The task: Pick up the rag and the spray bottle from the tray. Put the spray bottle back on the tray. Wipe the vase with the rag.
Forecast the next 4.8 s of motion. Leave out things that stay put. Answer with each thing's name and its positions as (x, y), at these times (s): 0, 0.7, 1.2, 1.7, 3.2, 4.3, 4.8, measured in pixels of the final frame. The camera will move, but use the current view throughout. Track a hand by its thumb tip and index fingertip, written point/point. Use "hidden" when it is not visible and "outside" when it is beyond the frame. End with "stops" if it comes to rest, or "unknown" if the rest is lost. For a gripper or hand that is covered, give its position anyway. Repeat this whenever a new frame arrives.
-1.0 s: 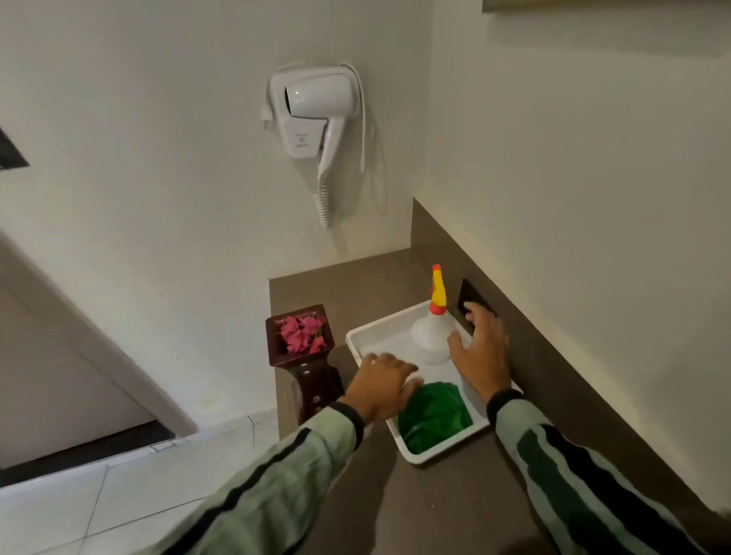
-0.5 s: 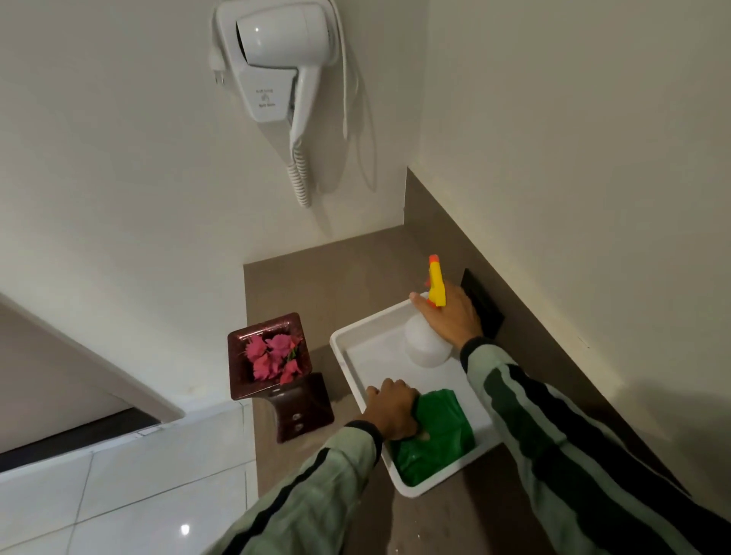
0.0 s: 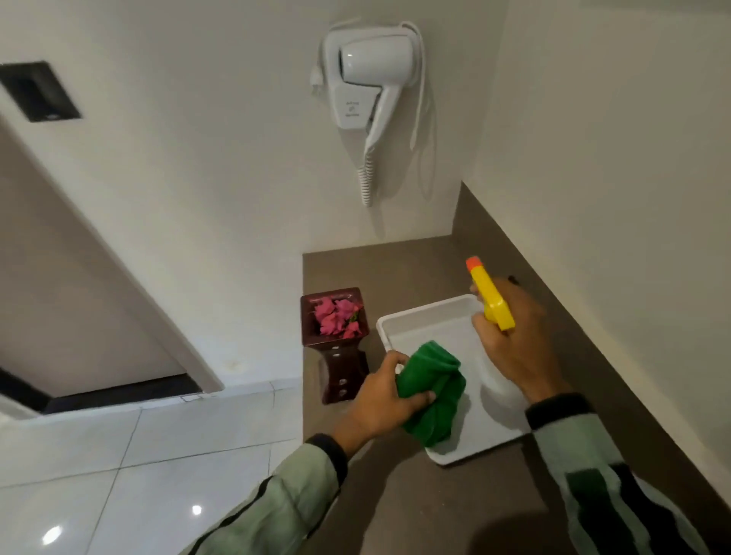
green rag: (432, 389) (267, 489) (289, 471) (313, 481) (331, 393) (328, 390) (339, 365)
white spray bottle with yellow nozzle: (498, 334) (444, 493) (472, 342) (470, 335) stops
left hand: (431, 395)/(412, 370) (267, 487)/(252, 474) (287, 467)/(274, 449) (309, 484)/(290, 443) (337, 338)/(329, 279) (336, 330)/(326, 276) (335, 330)/(327, 277)
right hand: (483, 310)/(477, 297) (412, 445)/(421, 459) (464, 309)/(479, 294) (461, 317)/(494, 304) (312, 413)/(343, 387) (308, 413)/(321, 370) (324, 382)/(355, 347)

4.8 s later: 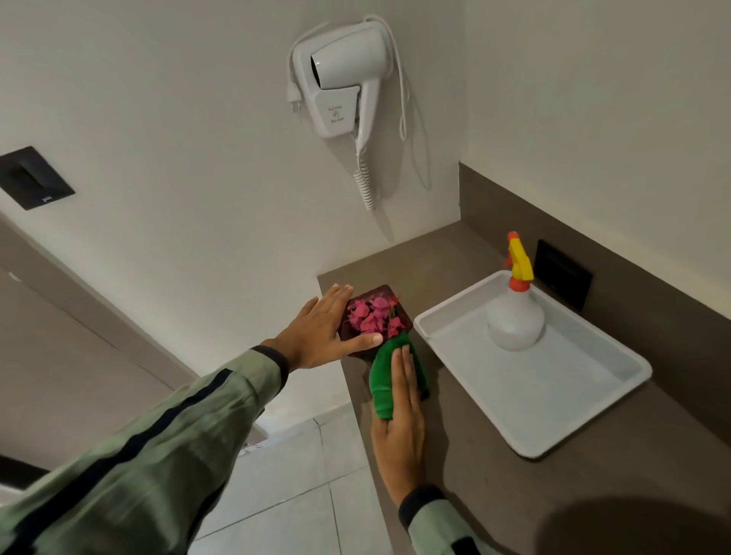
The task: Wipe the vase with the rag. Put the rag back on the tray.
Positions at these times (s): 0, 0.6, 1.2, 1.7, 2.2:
green rag: (392, 373) (418, 383) (366, 418) (499, 411) (532, 395)
left hand: (376, 337)/(351, 286) (377, 337)/(350, 284) (377, 337)/(348, 279) (472, 406)/(429, 375) (517, 391)/(490, 368)
right hand: (377, 397)/(402, 351) (405, 418)/(423, 367) (376, 444)/(368, 395) (514, 392)/(497, 371) (545, 386)/(560, 368)

